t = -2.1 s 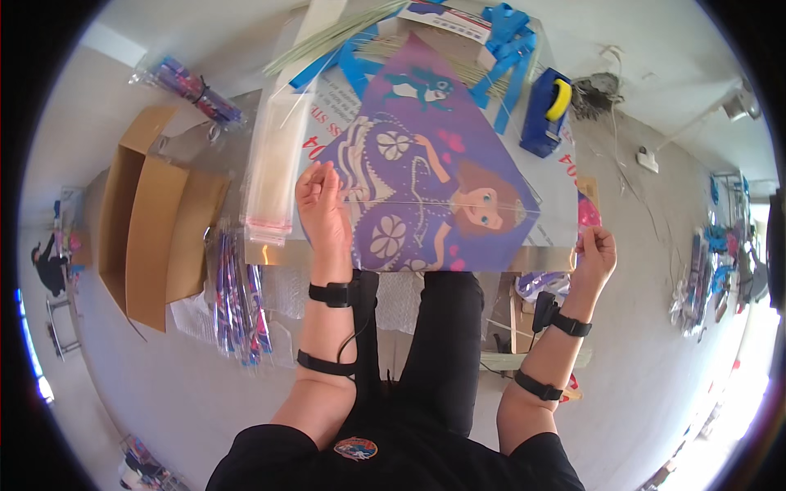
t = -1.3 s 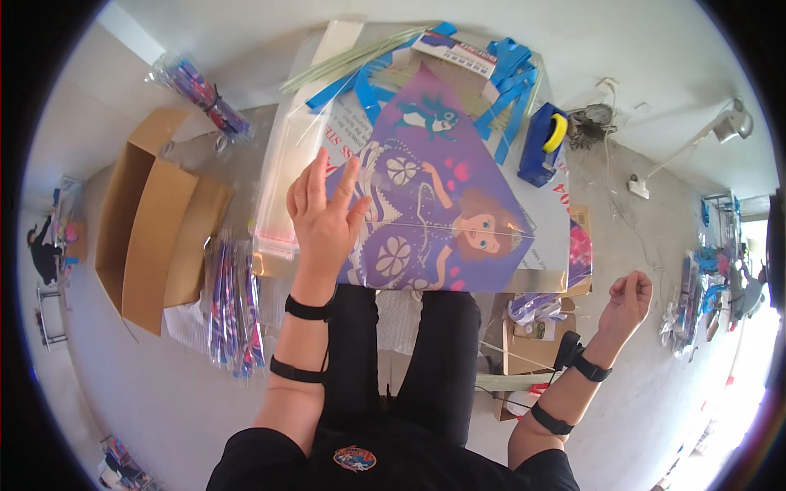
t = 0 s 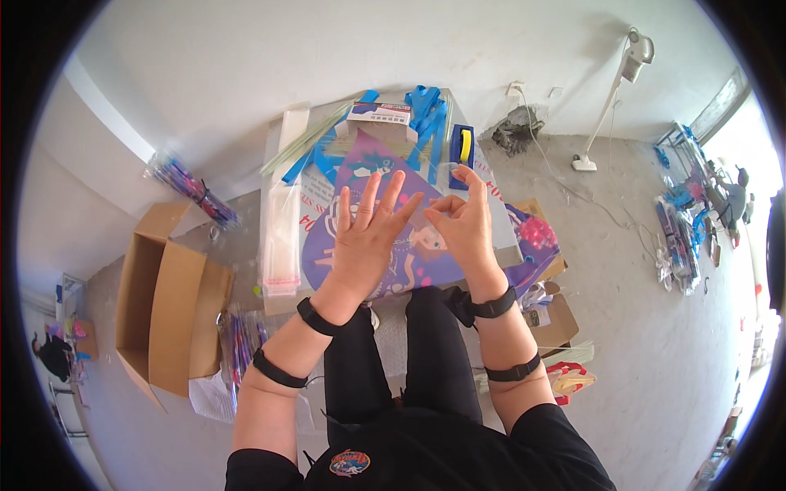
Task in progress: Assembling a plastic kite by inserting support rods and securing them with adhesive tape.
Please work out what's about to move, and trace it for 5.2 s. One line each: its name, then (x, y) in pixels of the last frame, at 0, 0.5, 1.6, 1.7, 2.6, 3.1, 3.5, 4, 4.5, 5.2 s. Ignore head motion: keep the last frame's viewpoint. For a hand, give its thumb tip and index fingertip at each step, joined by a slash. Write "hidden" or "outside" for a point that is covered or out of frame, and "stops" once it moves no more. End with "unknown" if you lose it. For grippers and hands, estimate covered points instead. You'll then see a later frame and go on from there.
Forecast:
long strip of clear tape: (424, 196) (419, 216) (426, 238) (423, 239) (410, 248) stops
left hand: (385, 226)/(419, 194) (394, 224)/(397, 217) (315, 252)/(315, 251) (314, 252)/(313, 251) (324, 260)/(322, 262) stops
right hand: (429, 211)/(457, 170) (436, 222)/(458, 186) (532, 220)/(533, 220) (526, 223)/(527, 223) (499, 231)/(500, 232) stops

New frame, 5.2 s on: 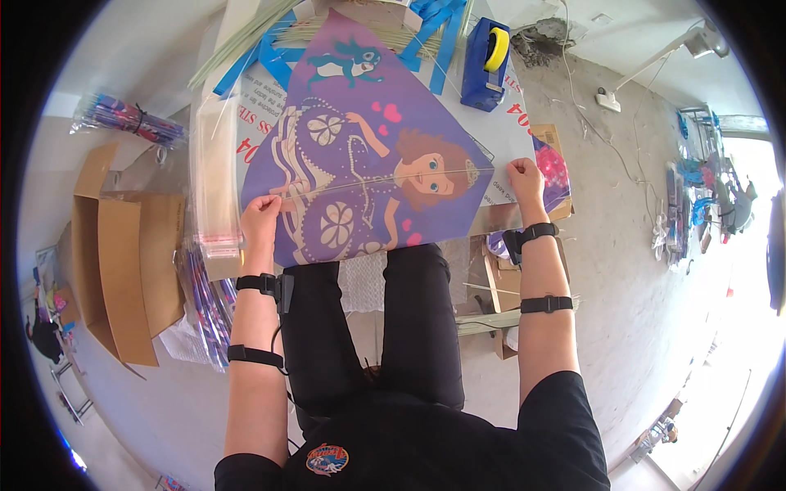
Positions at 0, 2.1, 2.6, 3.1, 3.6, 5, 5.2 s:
purple princess kite: (362, 162) (359, 161) (363, 160) (362, 159) (355, 169) (302, 143) (312, 145)
long strip of clear tape: (395, 177) (392, 174) (394, 172) (398, 165) (397, 166) (344, 204) (349, 222)
left hand: (277, 196)/(276, 197) (291, 192)/(284, 182) (294, 205)/(273, 191) (313, 242)/(299, 246) (320, 235)/(313, 232) (342, 199)/(342, 168) (344, 207)/(339, 176)
right hand: (508, 167)/(510, 167) (493, 165)/(509, 164) (492, 164)/(506, 162) (507, 155)/(509, 156) (511, 150)/(511, 150) (364, 256)/(365, 257) (364, 257)/(366, 258)

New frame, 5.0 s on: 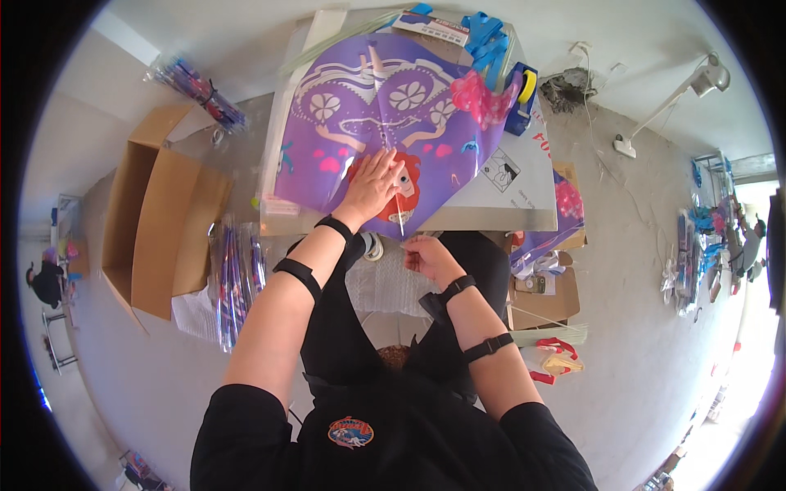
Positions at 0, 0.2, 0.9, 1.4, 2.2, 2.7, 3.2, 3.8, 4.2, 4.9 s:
long strip of clear tape: (395, 196) (397, 212) hidden hidden hidden hidden hidden hidden hidden hidden
left hand: (397, 188)/(401, 162) (396, 197)/(397, 170) (397, 179)/(396, 153) (388, 196)/(385, 173) (388, 195)/(385, 174) unknown
right hand: (405, 243)/(405, 245) (404, 244)/(406, 245) (413, 248)/(409, 249) (420, 232)/(412, 224) (407, 230)/(411, 227) (408, 229)/(412, 227) (406, 227)/(415, 218) (403, 224)/(416, 223) (401, 231)/(412, 228) (518, 144)/(517, 145)

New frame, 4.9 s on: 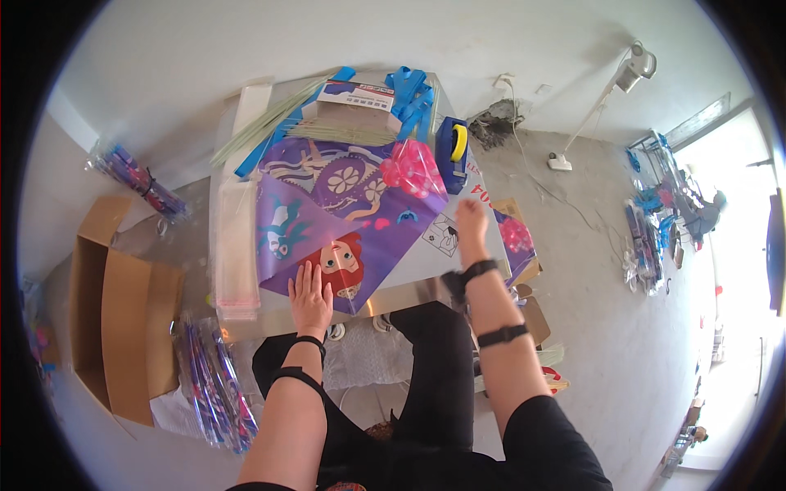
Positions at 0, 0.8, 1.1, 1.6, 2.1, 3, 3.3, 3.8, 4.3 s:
short piece of clear tape: hidden (463, 174) (453, 191) (396, 280) (360, 311) stops
left hand: (327, 286)/(316, 266) (329, 285)/(319, 266) (323, 293)/(313, 274) (332, 282)/(322, 261) (335, 285)/(327, 263) (361, 298)/(350, 270) (362, 300)/(351, 269) unknown
right hand: (460, 201)/(459, 203) (468, 174)/(471, 179) (449, 200)/(449, 202) (401, 268)/(399, 274) (364, 315)/(362, 320) (362, 313)/(362, 319) (362, 318)/(362, 320) (364, 319)/(378, 312) (363, 320)/(374, 321)

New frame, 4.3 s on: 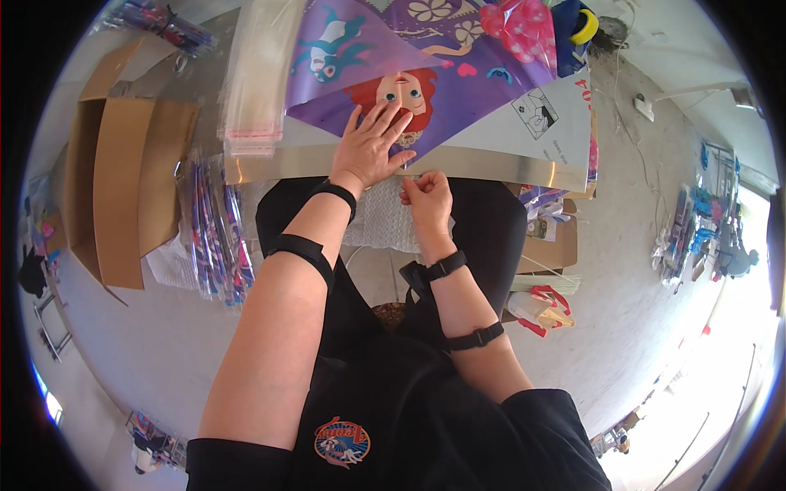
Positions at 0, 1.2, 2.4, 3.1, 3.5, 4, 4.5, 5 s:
purple princess kite: (403, 52) (403, 52) (403, 52) (403, 52) (403, 52) (400, 49) (400, 62) (398, 85)
short piece of clear tape: (405, 172) (407, 139) (426, 86) hidden hidden (404, 175) (404, 185) (402, 173)
left hand: (413, 154)/(409, 113) (401, 141)/(407, 113) (403, 141)/(407, 112) (411, 153)/(406, 110) (407, 166)/(408, 110) (405, 141)/(409, 148) (401, 166)/(398, 172) (401, 161)/(397, 159)
right hand: (405, 177)/(418, 182) (407, 140)/(412, 141) (439, 83)/(444, 76) (420, 148)/(428, 119) (422, 143)/(430, 117) (407, 201)/(409, 184) (404, 198)/(413, 189) (401, 186)/(411, 185)

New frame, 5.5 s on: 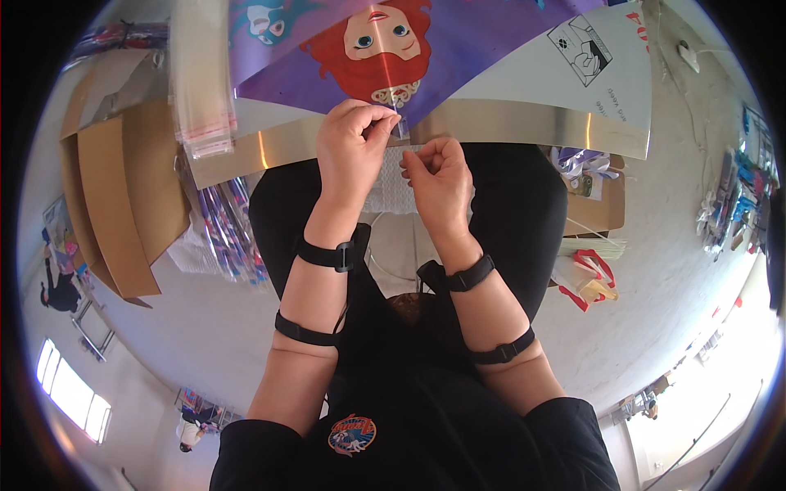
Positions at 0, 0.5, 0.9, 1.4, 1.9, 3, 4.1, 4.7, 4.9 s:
purple princess kite: (381, 34) (379, 39) (380, 37) (381, 21) outside (424, 284) (567, 487) outside outside
short piece of clear tape: (403, 135) (404, 138) (405, 138) (406, 138) (418, 127) hidden hidden hidden hidden
left hand: (394, 118)/(388, 117) (398, 120)/(383, 110) (406, 121)/(384, 103) (407, 129)/(385, 97) (398, 123)/(415, 90) unknown
right hand: (405, 152)/(420, 153) (406, 154)/(421, 155) (407, 153)/(421, 156) (405, 152)/(420, 154) (420, 130)/(431, 131) unknown

